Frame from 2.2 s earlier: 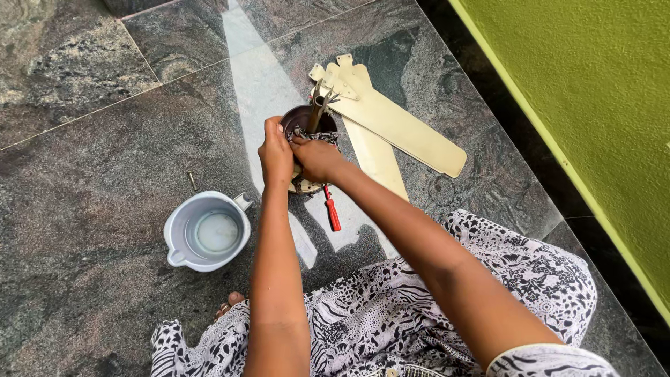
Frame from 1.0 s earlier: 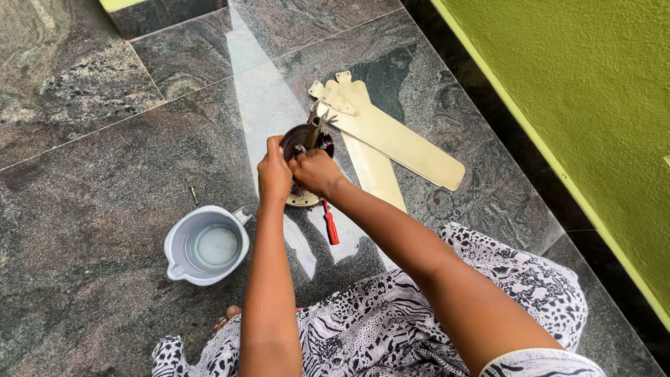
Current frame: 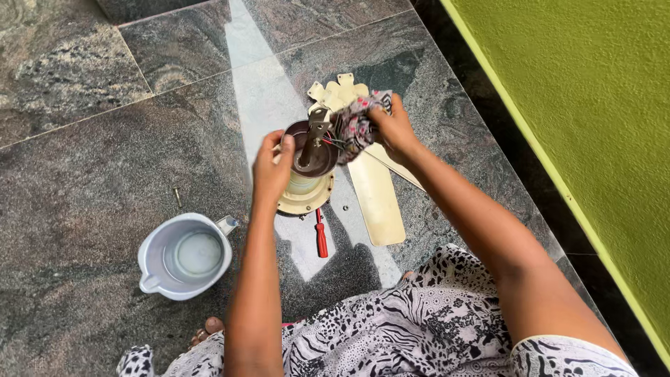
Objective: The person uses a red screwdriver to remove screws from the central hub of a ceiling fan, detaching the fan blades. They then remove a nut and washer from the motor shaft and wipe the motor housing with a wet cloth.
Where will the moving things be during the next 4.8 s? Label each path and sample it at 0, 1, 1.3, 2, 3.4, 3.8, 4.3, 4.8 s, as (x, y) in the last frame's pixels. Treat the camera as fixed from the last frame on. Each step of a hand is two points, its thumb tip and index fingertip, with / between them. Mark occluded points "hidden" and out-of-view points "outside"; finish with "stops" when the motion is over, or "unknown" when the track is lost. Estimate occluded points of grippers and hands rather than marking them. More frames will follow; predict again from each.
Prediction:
patterned grey and pink cloth: (358, 121) (330, 142) (330, 133) (332, 137) (347, 175) (313, 164) (336, 201) (342, 200)
left hand: (290, 137)/(285, 131) (297, 149)/(302, 126) (294, 149)/(303, 126) (292, 156)/(298, 128) (289, 161)/(278, 140) (289, 171)/(283, 145) (298, 174)/(288, 146) (296, 172)/(289, 145)
right hand: (367, 111)/(372, 99) (342, 187)/(318, 165) (330, 169)/(312, 167) (342, 167)/(325, 160) (343, 184)/(330, 152) (319, 203)/(299, 150) (319, 203)/(309, 162) (322, 199)/(328, 180)

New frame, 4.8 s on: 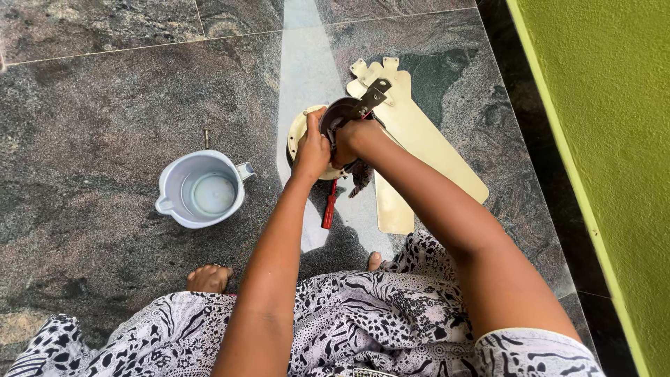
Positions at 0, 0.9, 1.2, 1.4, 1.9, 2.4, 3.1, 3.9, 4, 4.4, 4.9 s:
patterned grey and pink cloth: (359, 175) (397, 142) (397, 123) (382, 101) (374, 145) (368, 153) (366, 125) (426, 105) (419, 112) (352, 168) (356, 186)
left hand: (322, 136)/(322, 107) (314, 96)/(307, 80) (316, 106)/(290, 100) (334, 138)/(309, 104) (337, 145)/(314, 99) (336, 147)/(320, 100) (334, 151)/(331, 103) (330, 148)/(324, 99) (331, 146)/(325, 98) (334, 147)/(326, 98) (342, 151)/(333, 102)
right hand: (341, 169)/(351, 152) (407, 117)/(407, 113) (418, 79)/(422, 79) (399, 71)/(403, 65) (377, 130)/(358, 100) (354, 138)/(353, 115) (352, 144)/(356, 148) (478, 67)/(469, 78) (462, 74)/(461, 80) (360, 168)/(358, 134) (349, 160)/(361, 139)

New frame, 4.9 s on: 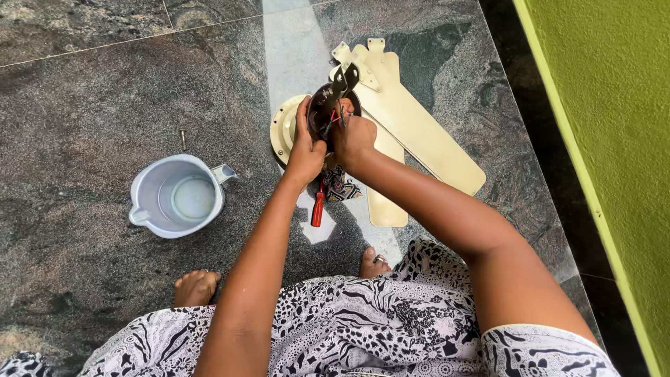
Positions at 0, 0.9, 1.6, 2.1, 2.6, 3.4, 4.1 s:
patterned grey and pink cloth: (338, 181) (334, 161) (329, 178) (334, 175) (343, 176) (338, 154) (333, 172)
left hand: (319, 146)/(306, 96) (317, 150)/(307, 100) (314, 144)/(302, 100) (316, 148)/(305, 104) (318, 149)/(305, 103) (311, 141)/(293, 101) (316, 152)/(296, 109)
right hand: (329, 155)/(340, 132) (351, 179)/(341, 157) (324, 163)/(315, 123) (346, 135)/(344, 127) (360, 159)/(345, 149) (355, 138)/(345, 111) (319, 134)/(315, 121)

